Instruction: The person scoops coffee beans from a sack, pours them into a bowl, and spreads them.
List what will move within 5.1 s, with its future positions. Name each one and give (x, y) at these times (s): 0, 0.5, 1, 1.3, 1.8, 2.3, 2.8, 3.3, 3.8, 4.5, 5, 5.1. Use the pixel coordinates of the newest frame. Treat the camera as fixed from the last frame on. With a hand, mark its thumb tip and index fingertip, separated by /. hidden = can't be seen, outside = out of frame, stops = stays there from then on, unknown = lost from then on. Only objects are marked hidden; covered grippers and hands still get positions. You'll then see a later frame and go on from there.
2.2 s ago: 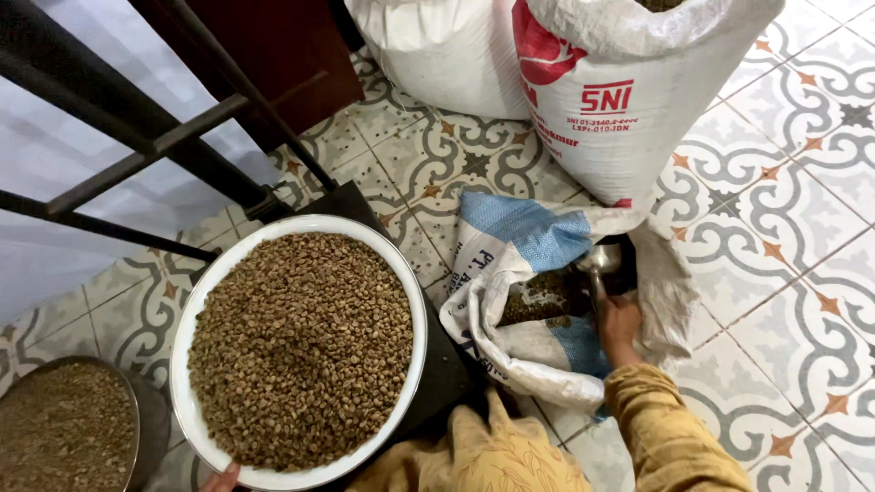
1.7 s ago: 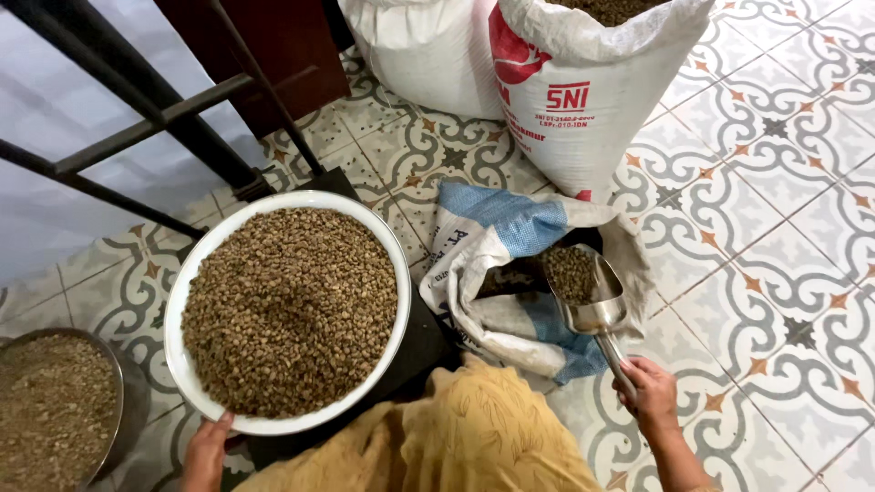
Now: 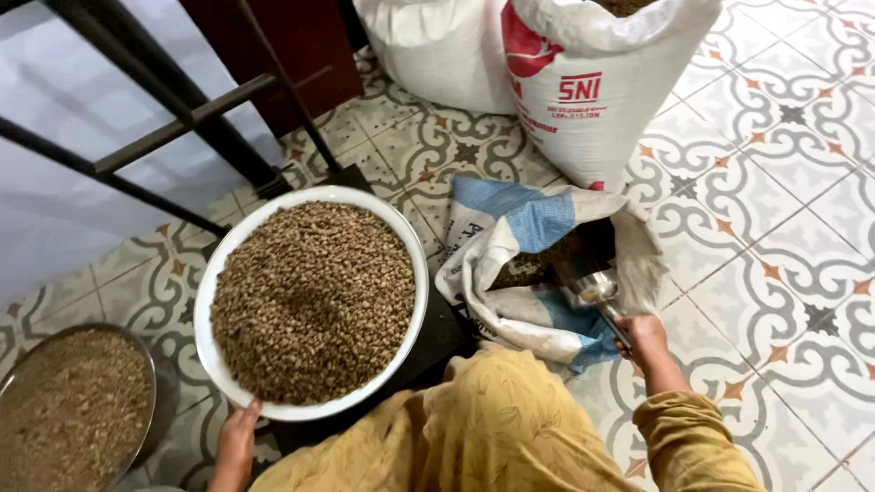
metal scoop: (588, 283) (604, 250) (590, 256) (595, 292) (441, 268) (313, 283) (400, 231) (587, 299) (575, 294) (589, 273) (600, 250) (598, 252)
right hand: (617, 319)/(613, 330) (608, 295)/(609, 301) (594, 294)/(596, 297) (631, 356)/(625, 363) (522, 305)/(523, 300) (376, 301)/(385, 274) (485, 278)/(492, 257) (619, 328)/(621, 344) (581, 326)/(569, 333) (585, 299)/(579, 297) (599, 291)/(604, 285) (589, 291)/(592, 283)

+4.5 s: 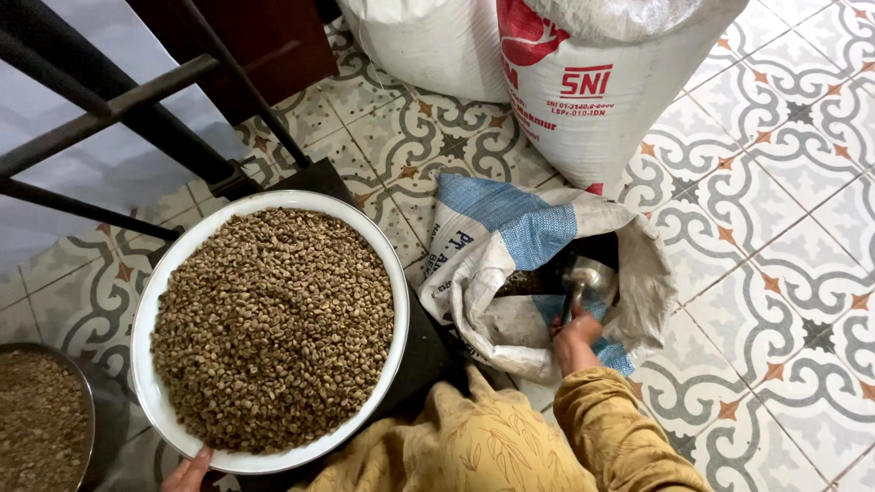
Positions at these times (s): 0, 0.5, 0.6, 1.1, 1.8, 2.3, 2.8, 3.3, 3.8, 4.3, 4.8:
metal scoop: (585, 280) (595, 252) (593, 255) (596, 300) (356, 291) (386, 228) (613, 288) (572, 292) (553, 279) (597, 256) (585, 321)
left hand: (212, 442)/(219, 450) (205, 452)/(210, 448) (205, 444)/(212, 445) (215, 422)/(212, 448) (225, 411)/(234, 431) (221, 415)/(233, 426) (221, 433)/(219, 437) (208, 434)/(220, 435) (207, 437)/(220, 435) (204, 448)/(212, 432) (206, 446)/(216, 441)
right hand: (579, 309)/(573, 306) (592, 296)/(597, 289) (582, 296)/(586, 288) (629, 379)/(619, 373) (457, 339)/(455, 307) (489, 299)/(487, 260) (653, 316)/(663, 325) (595, 302)/(602, 307) (576, 296)/(580, 299) (615, 258)/(622, 275) (614, 321)/(622, 331)

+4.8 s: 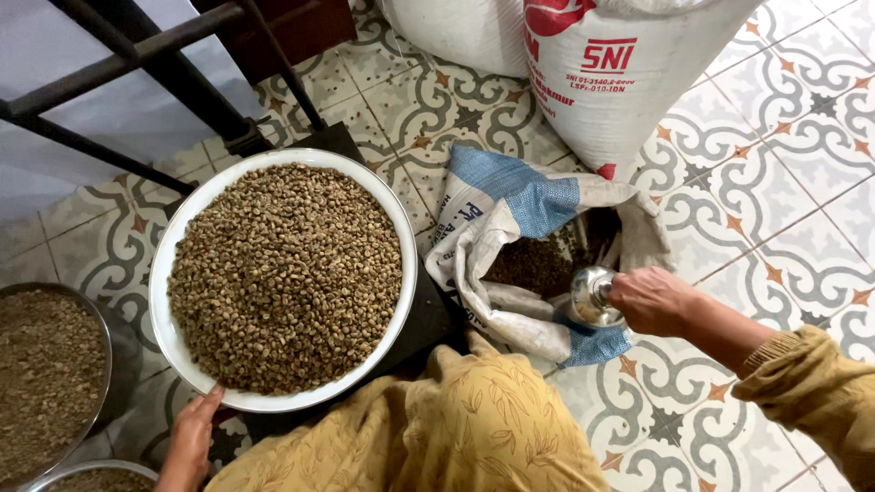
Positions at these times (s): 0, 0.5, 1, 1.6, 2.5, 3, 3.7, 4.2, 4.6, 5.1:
metal scoop: (593, 294) (616, 255) (602, 260) (554, 259) (567, 252) (337, 256) (292, 281) (240, 239) (265, 179) (221, 243)
left hand: (218, 390)/(228, 386) (218, 388)/(228, 387) (213, 397)/(219, 388) (223, 383)/(228, 380) (247, 362)/(250, 381) (242, 360)/(250, 376) (238, 362)/(253, 372) (237, 367)/(252, 370) (242, 364)/(256, 368) (246, 364)/(260, 373)
right hand: (622, 294)/(630, 305) (675, 244)/(675, 252) (652, 269)/(648, 259) (565, 288)/(573, 290) (647, 312)/(632, 290) (400, 261)/(434, 242) (358, 275)/(379, 240) (308, 221)/(311, 208) (329, 175)/(336, 147) (275, 241)/(287, 212)

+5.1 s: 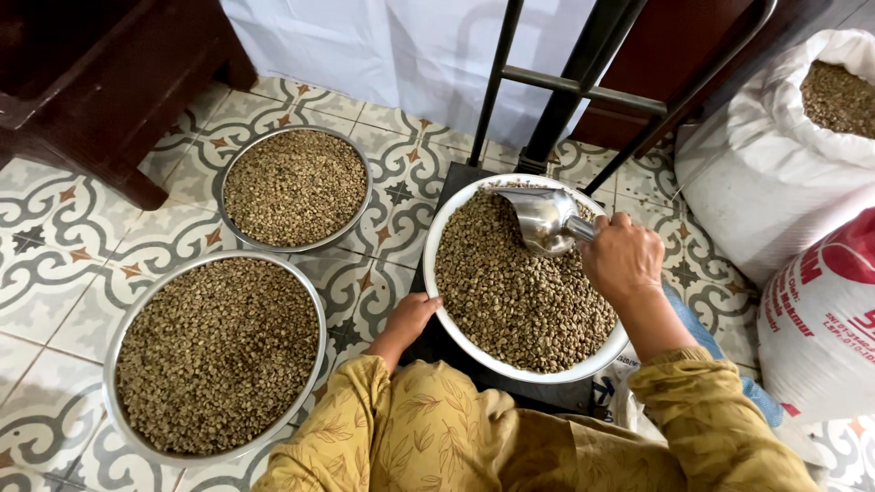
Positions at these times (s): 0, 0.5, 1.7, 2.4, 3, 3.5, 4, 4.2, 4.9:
metal scoop: (543, 219) (549, 217) (589, 268) (617, 272) (626, 246) (824, 491) (703, 454) (686, 453) (702, 463)
left hand: (441, 298)/(434, 311) (434, 312)/(437, 310) (438, 288)/(431, 296) (438, 290)/(431, 299) (431, 293)/(423, 299) (423, 295)/(413, 303) (410, 307)/(410, 310) (403, 309)/(407, 305) (419, 303)/(416, 309)
right hand: (585, 246)/(603, 235) (597, 244)/(612, 237) (642, 306)/(662, 296) (675, 315)/(693, 312) (660, 286)/(681, 275) outside (745, 491)/outside (718, 483)/outside outside

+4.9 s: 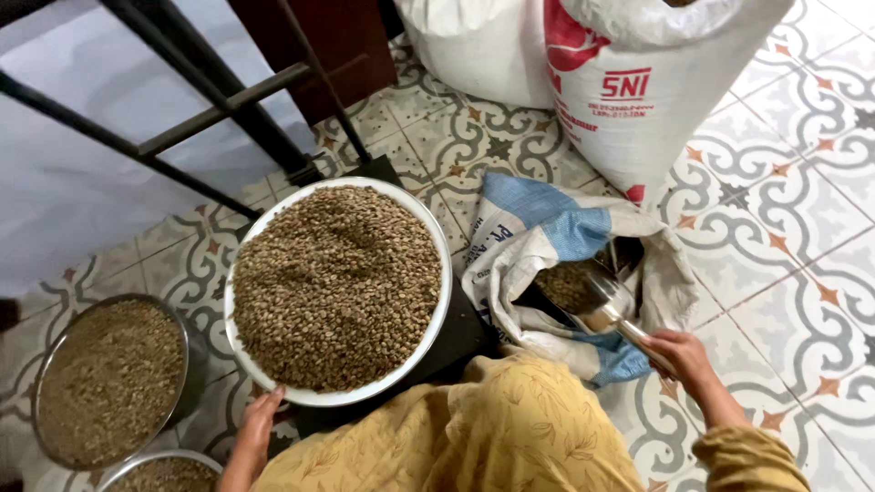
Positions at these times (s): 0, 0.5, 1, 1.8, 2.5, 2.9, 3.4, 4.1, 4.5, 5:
metal scoop: (591, 298) (626, 297) (384, 261) (614, 321) (573, 278) (567, 287) (619, 308) (381, 246) (320, 196) (614, 311)
left hand: (281, 385)/(290, 387) (296, 375)/(296, 384) (297, 369)/(297, 391) (289, 384)/(295, 386) (274, 404)/(280, 393) (278, 390)/(287, 391) (290, 378)/(291, 396) (290, 374)/(298, 386) (293, 371)/(287, 396) (289, 387)/(295, 386)
right hand: (646, 343)/(641, 342) (710, 349)/(716, 374) (453, 272)/(480, 259) (664, 338)/(697, 362) (552, 300)/(562, 304) (585, 311)/(586, 310) (692, 363)/(688, 374) (444, 250)/(470, 240) (379, 210)/(409, 181) (694, 331)/(714, 349)

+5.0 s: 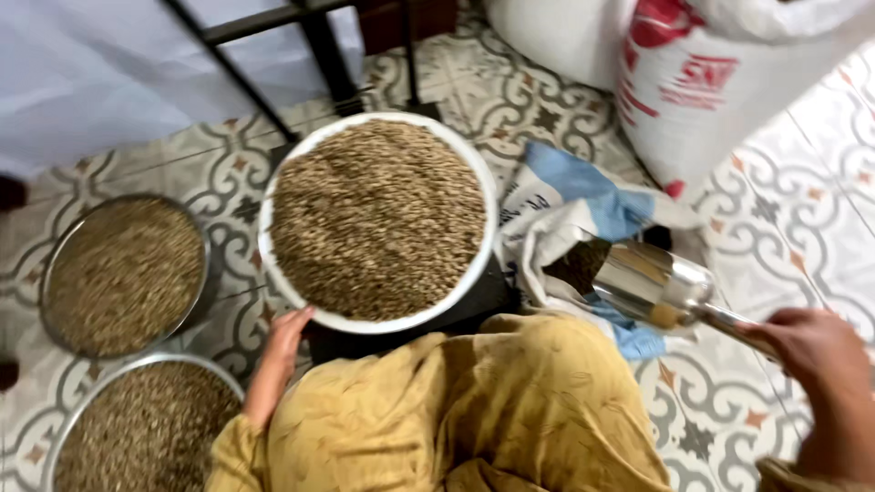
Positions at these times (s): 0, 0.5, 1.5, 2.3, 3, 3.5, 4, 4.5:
metal scoop: (656, 287) (646, 267) (583, 280) (656, 303) (450, 192) (425, 121) (664, 290) (609, 286)
left hand: (313, 311)/(318, 311) (298, 321)/(306, 324) (294, 330)/(300, 331) (308, 313)/(313, 312) (320, 300)/(321, 317) (321, 299)/(311, 321) (316, 313)/(322, 312) (304, 317)/(300, 321)
right hand: (737, 316)/(750, 336) (685, 277)/(706, 289) (627, 290)/(625, 291) (735, 354)/(732, 368) (541, 210)/(551, 209) (498, 156)/(532, 141) (746, 318)/(765, 342) (664, 301)/(669, 309)

